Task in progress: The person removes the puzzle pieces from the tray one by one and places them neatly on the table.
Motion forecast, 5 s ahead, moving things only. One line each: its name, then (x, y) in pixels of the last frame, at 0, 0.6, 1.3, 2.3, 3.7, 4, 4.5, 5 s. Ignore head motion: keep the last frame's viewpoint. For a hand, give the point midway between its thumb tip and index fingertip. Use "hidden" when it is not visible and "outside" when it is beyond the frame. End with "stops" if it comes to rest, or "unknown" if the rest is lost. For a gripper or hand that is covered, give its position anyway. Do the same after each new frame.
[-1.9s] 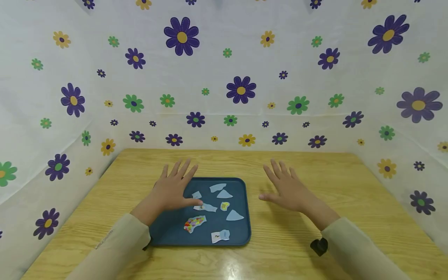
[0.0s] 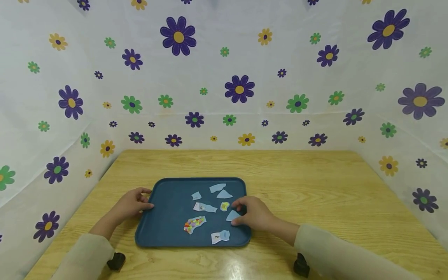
light blue triangular puzzle piece: (234, 216) (233, 217) (234, 217) (243, 188) (255, 162) stops
right hand: (232, 213) (232, 215) (232, 214) (243, 186) (254, 160) stops

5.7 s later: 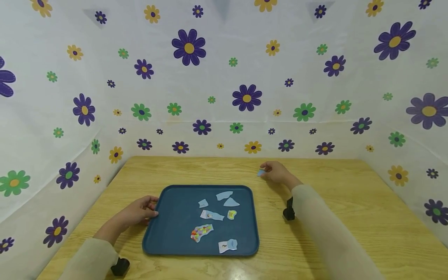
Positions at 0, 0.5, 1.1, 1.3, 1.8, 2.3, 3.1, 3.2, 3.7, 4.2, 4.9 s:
light blue triangular puzzle piece: (231, 203) (231, 203) (231, 203) (231, 203) (231, 203) (230, 202) (230, 203) (230, 203) (230, 200) (236, 203) (248, 190)
right hand: (261, 169) (257, 175) (242, 184) (237, 189) (232, 198) (232, 200) (231, 200) (231, 201) (232, 198) (237, 195) (251, 184)

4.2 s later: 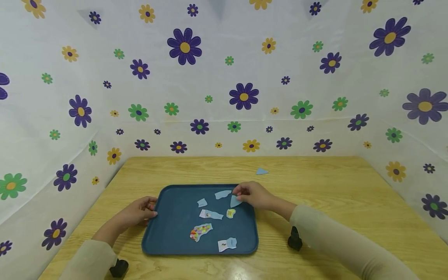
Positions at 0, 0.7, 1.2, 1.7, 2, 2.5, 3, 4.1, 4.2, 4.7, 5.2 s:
light blue triangular puzzle piece: (235, 201) (246, 189) (262, 181) stops
right hand: (236, 194) (249, 183) (264, 175) (267, 174) (267, 174) (267, 174) (268, 174) (258, 173) (254, 174) (238, 181) (227, 186)

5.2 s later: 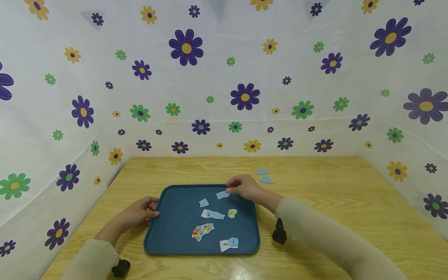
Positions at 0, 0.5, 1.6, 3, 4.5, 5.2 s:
light blue oblong puzzle piece: (223, 194) (223, 194) (224, 196) (231, 192) (265, 190) (268, 187)
right hand: (228, 186) (224, 190) (224, 193) (230, 190) (263, 189) (267, 185)

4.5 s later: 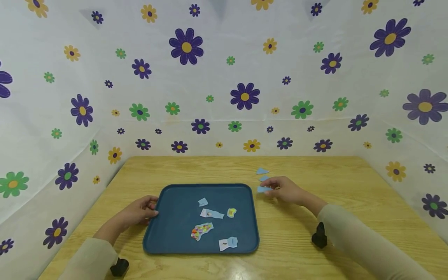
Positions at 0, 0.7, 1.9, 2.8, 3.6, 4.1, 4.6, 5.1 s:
right hand: (263, 188) (267, 185) (265, 186) (265, 185) (258, 183) (244, 191) (234, 202) (230, 208)

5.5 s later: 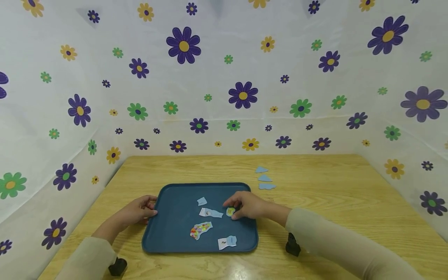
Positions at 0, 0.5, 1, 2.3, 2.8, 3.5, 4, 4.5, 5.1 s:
small yellow patterned puzzle piece: (230, 212) (230, 212) (230, 212) (232, 208) (239, 204) (257, 198) (267, 197) stops
right hand: (229, 209) (229, 211) (229, 212) (231, 206) (237, 203) (256, 197) (265, 194) stops

